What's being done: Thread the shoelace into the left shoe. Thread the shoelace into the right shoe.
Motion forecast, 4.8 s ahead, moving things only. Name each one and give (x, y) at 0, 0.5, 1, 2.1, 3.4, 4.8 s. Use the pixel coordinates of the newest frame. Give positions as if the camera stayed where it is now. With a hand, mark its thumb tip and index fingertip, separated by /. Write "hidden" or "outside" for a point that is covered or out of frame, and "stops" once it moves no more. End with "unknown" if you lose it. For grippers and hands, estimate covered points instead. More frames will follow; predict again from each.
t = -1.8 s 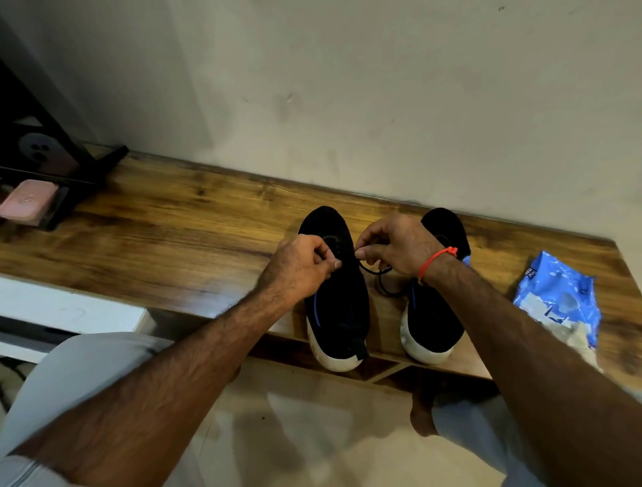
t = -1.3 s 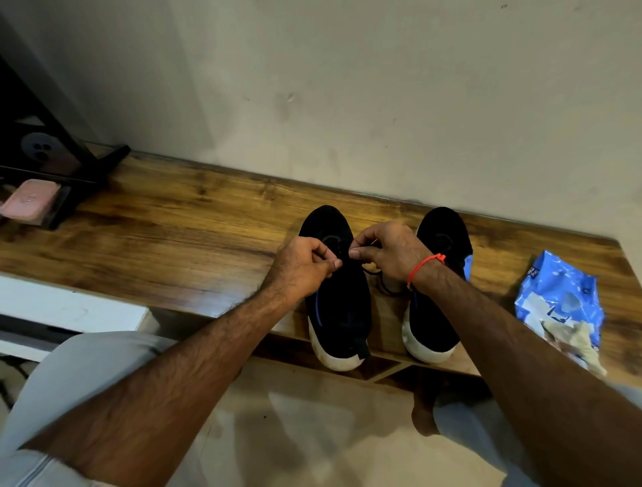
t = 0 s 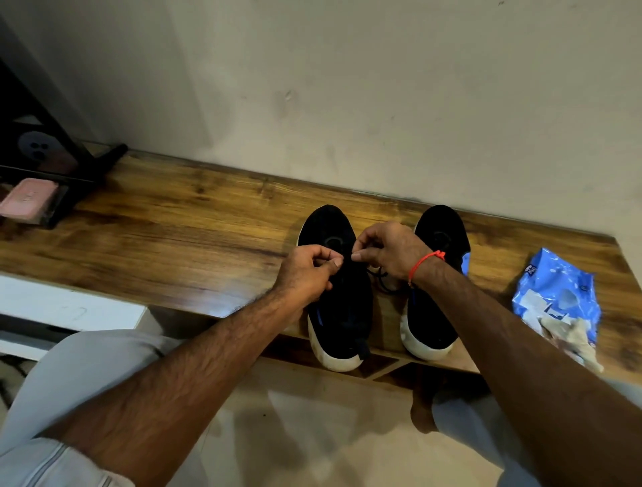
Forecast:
black sneaker with white sole: (339, 291) (337, 292) (335, 287) (331, 293) (341, 277) (293, 256)
black sneaker with white sole: (433, 291) (433, 291) (433, 291) (433, 291) (433, 291) (459, 296)
black shoelace: (349, 257) (345, 251) (345, 245) (328, 256) (270, 241) (270, 241)
left hand: (340, 258)/(343, 257) (336, 253)/(339, 258) (316, 252)/(318, 264) (323, 247)/(326, 244) (355, 285)/(324, 242) (372, 278)/(380, 236)
right hand: (354, 255)/(354, 253) (352, 253)/(347, 246) (355, 247)/(352, 239) (330, 264)/(341, 263) (352, 262)/(342, 239) (444, 304)/(448, 261)

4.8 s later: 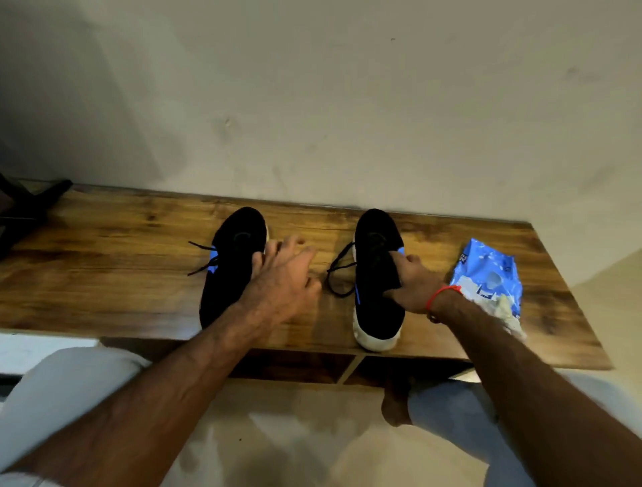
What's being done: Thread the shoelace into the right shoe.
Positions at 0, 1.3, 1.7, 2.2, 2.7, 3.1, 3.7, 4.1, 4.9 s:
black sneaker with white sole: (378, 281) (333, 296) (336, 295) (329, 296) (323, 290) (325, 289) (330, 295) stops
black shoelace: (343, 269) (340, 269) (334, 262) (312, 247) (314, 222) (295, 236) (382, 255) (365, 274) (331, 270)
left hand: (317, 279)/(321, 241) (335, 269)/(341, 268) (337, 246)/(337, 257) (312, 208)/(323, 222) (305, 201)/(301, 175) (265, 206)/(258, 192) (321, 290)/(317, 260) (303, 245)/(301, 245) (323, 270)/(316, 257)
right hand: (387, 296)/(388, 257) (348, 278)/(344, 279) (340, 267)/(342, 268) (326, 263)/(326, 277) (352, 267)/(341, 271) (342, 248)/(351, 260) (416, 199)/(416, 209) (360, 245)/(385, 252) (338, 267)/(351, 270)

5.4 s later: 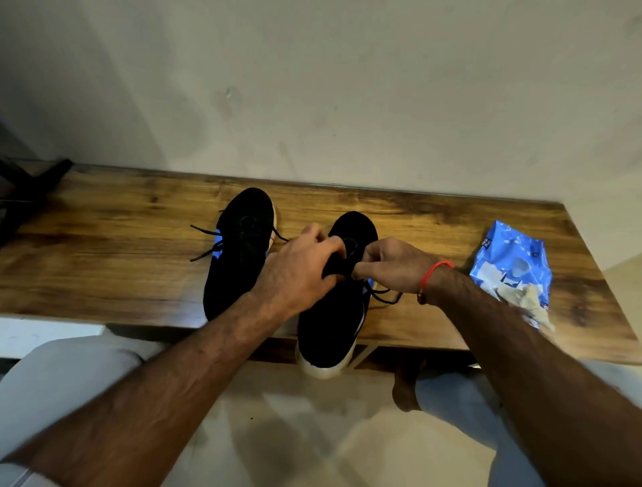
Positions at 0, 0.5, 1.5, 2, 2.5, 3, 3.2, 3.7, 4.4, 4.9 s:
black shoelace: (348, 274) (341, 256) (315, 251) (299, 248) (339, 266) (331, 265) (337, 257) (331, 254) (328, 263) (379, 255)
left hand: (341, 274)/(345, 250) (324, 242)/(334, 218) (301, 240)/(307, 213) (288, 215)/(279, 213) (339, 267)/(324, 258) (319, 260)/(306, 269) (321, 255)/(312, 264) (320, 254)/(310, 255) stops
right hand: (350, 270)/(365, 272) (357, 267)/(365, 275) (350, 274)/(364, 276) (353, 274)/(369, 274) (341, 272)/(354, 269) (335, 262)/(346, 261) (375, 246)/(368, 240) (333, 249)/(341, 245) (326, 258)/(337, 243) (383, 224)/(389, 223)

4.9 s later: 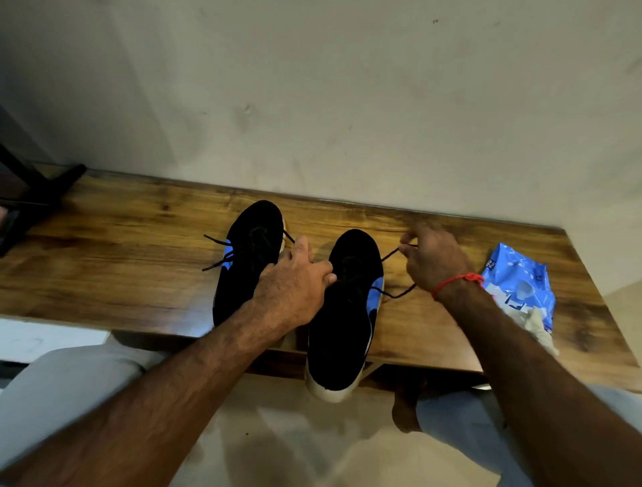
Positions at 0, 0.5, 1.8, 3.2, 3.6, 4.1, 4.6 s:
black shoelace: (389, 273) (396, 275) (323, 273) (309, 258) (352, 273) (348, 266) (347, 263)
left hand: (332, 272)/(325, 274) (325, 270)/(319, 272) (321, 255)/(316, 255) (299, 225)/(282, 217) (351, 277)/(336, 270) (343, 278)/(322, 279) (333, 273)/(322, 274)
right hand: (395, 243)/(400, 242) (407, 233)/(414, 236) (365, 278)/(370, 285) (369, 283)/(372, 287) (367, 283)/(372, 288) (362, 280)/(367, 269) (368, 258)/(377, 265)

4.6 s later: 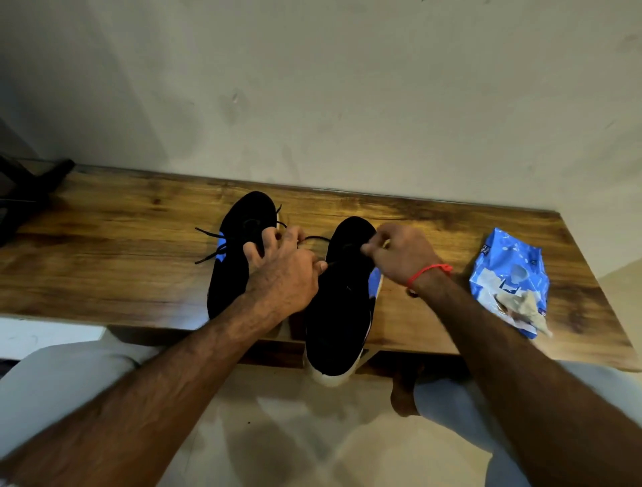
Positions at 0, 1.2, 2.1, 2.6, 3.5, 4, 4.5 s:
black shoelace: (341, 251) (372, 270) (345, 261) (348, 263) stops
left hand: (326, 262)/(316, 264) (325, 262)/(313, 267) (342, 261)/(332, 258) (334, 266)/(349, 244) (355, 270)/(348, 266) (350, 274)/(348, 263) (351, 274)/(346, 254)
right hand: (362, 246)/(371, 253) (368, 241)/(378, 225) (341, 274)/(363, 271) (357, 266)/(363, 273) (364, 273)/(370, 280) (360, 270)/(366, 278) (358, 271)/(368, 279)

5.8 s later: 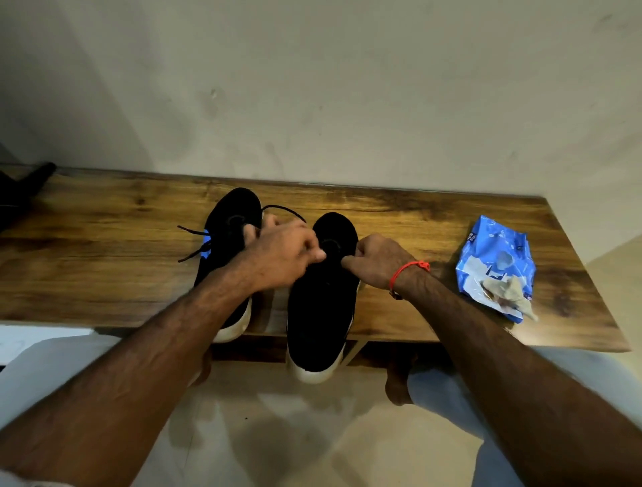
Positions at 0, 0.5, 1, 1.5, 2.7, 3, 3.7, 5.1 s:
black sneaker with white sole: (323, 298) (321, 296) (332, 299) (332, 301) (332, 299) (330, 300) (332, 299) (346, 290)
black shoelace: (323, 251) (310, 236) (308, 235) (308, 242) (330, 254) (323, 252) (356, 245) (301, 252)
left hand: (321, 251)/(315, 256) (326, 261)/(300, 245) (315, 260)/(306, 266) (314, 263)/(306, 270) (310, 262)/(301, 270) (312, 263)/(305, 272) (323, 256)/(300, 269) (300, 228)/(295, 233)
right hand: (344, 259)/(360, 266) (340, 260)/(347, 260) (320, 260)/(327, 262) (319, 263)/(327, 261) (336, 247)/(349, 251) (326, 256)/(337, 231) (335, 238)/(354, 235) (361, 243)/(367, 259)

